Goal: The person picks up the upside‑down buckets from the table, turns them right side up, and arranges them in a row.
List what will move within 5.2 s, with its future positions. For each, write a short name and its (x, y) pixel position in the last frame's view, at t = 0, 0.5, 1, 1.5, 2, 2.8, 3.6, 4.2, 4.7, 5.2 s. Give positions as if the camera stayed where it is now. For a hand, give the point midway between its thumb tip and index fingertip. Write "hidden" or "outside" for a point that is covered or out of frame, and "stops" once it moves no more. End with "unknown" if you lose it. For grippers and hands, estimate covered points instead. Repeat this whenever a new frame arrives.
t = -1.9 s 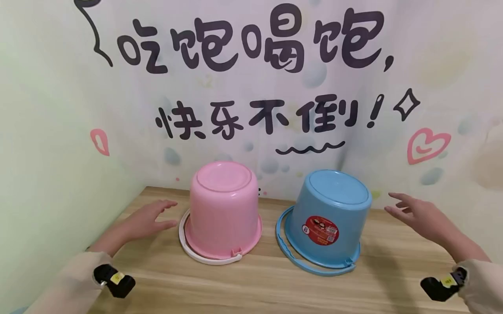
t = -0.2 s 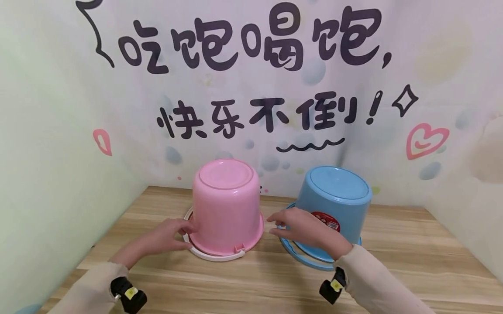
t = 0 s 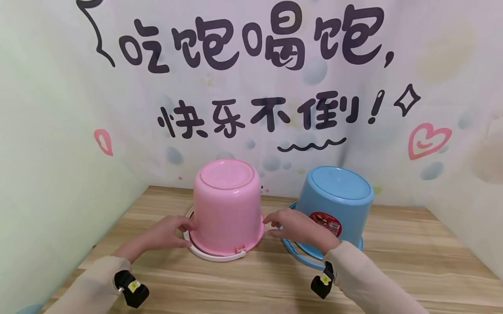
pink plastic bucket with white handle: (227, 210) (228, 210) (228, 210) (228, 210) (228, 210) (229, 208) (229, 196) (227, 186) (228, 182) (230, 187)
left hand: (194, 237) (195, 242) (195, 247) (195, 249) (196, 250) (195, 247) (195, 236) (195, 226) (199, 218) (200, 205)
right hand: (264, 229) (261, 232) (261, 233) (260, 232) (261, 233) (260, 232) (261, 225) (262, 215) (266, 205) (270, 194)

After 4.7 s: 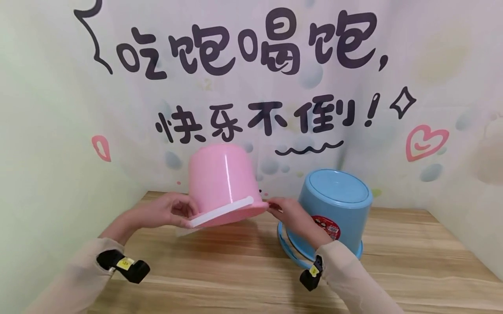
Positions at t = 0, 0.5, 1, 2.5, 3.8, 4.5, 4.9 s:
pink plastic bucket with white handle: (225, 186) (227, 191) (230, 195) (231, 192) (221, 176) (225, 194) (226, 202)
left hand: (195, 222) (197, 209) (197, 193) (191, 169) (173, 156) (178, 169) (178, 175)
right hand: (264, 208) (267, 197) (271, 185) (268, 162) (267, 166) (267, 171) (266, 176)

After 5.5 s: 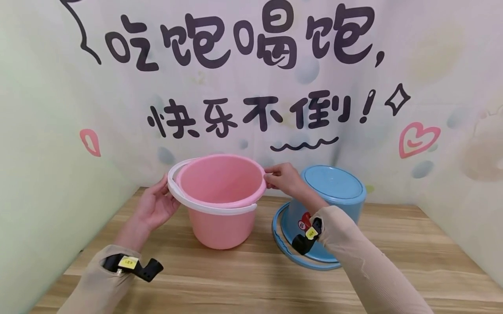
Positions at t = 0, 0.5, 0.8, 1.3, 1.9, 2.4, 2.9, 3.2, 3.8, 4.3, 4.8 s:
left hand: (172, 175) (169, 184) (171, 190) (174, 200) (178, 203) (177, 203) (176, 213) (185, 226) (216, 242) (250, 244) (280, 239)
right hand: (261, 174) (261, 174) (261, 174) (261, 174) (261, 174) (262, 174) (275, 180) (285, 187) (311, 202) (334, 212) (355, 217)

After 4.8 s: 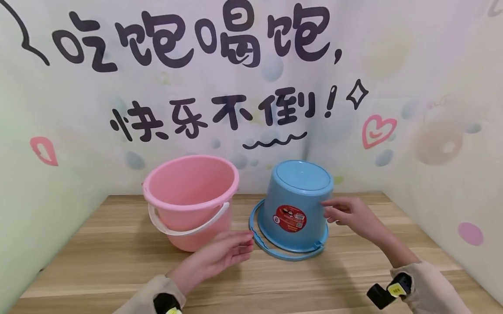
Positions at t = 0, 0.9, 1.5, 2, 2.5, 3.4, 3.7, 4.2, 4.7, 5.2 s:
blue plastic bucket with red label: (296, 208) (296, 208) (296, 208) (296, 208) (296, 208) (297, 207) (296, 205) (297, 202) (295, 199) (295, 195)
left hand: (253, 235) (272, 232) (279, 243) (282, 251) (281, 254) (280, 252) (280, 250) (280, 247) (281, 244) (282, 239)
right hand: (322, 208) (330, 215) (326, 215) (327, 216) (327, 221) (328, 222) (328, 221) (326, 221) (327, 218) (330, 215)

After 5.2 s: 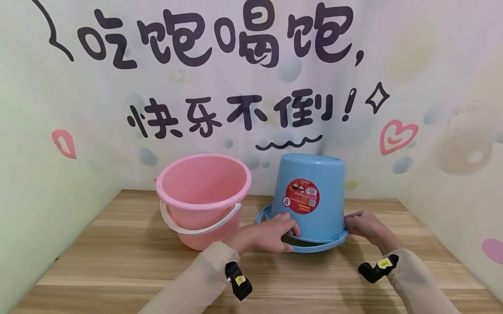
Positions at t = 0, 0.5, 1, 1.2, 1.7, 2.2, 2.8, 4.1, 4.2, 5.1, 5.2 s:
blue plastic bucket with red label: (309, 199) (307, 191) (306, 185) (306, 184) (307, 188) (308, 193) (310, 200) (318, 208) (318, 207) (320, 202) (321, 201)
left hand: (294, 243) (298, 236) (300, 230) (300, 227) (299, 225) (297, 221) (294, 217) (288, 199) (285, 198) (275, 187) (274, 185)
right hand: (343, 222) (343, 216) (348, 211) (349, 207) (353, 205) (356, 200) (355, 196) (354, 171) (353, 170) (362, 179) (365, 183)

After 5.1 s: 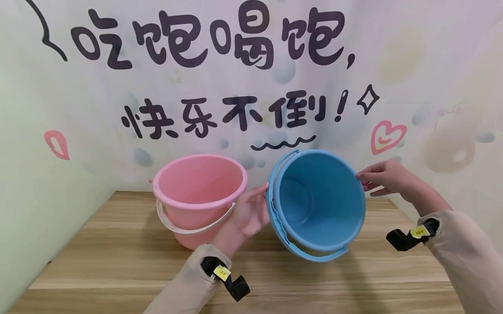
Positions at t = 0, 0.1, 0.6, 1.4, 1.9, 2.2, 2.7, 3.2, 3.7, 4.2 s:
left hand: (271, 186) (270, 184) (269, 174) (269, 176) (270, 181) (271, 181) (271, 183) (266, 191) (263, 200) (265, 208)
right hand: (355, 178) (357, 181) (361, 194) (357, 183) (355, 186) stops

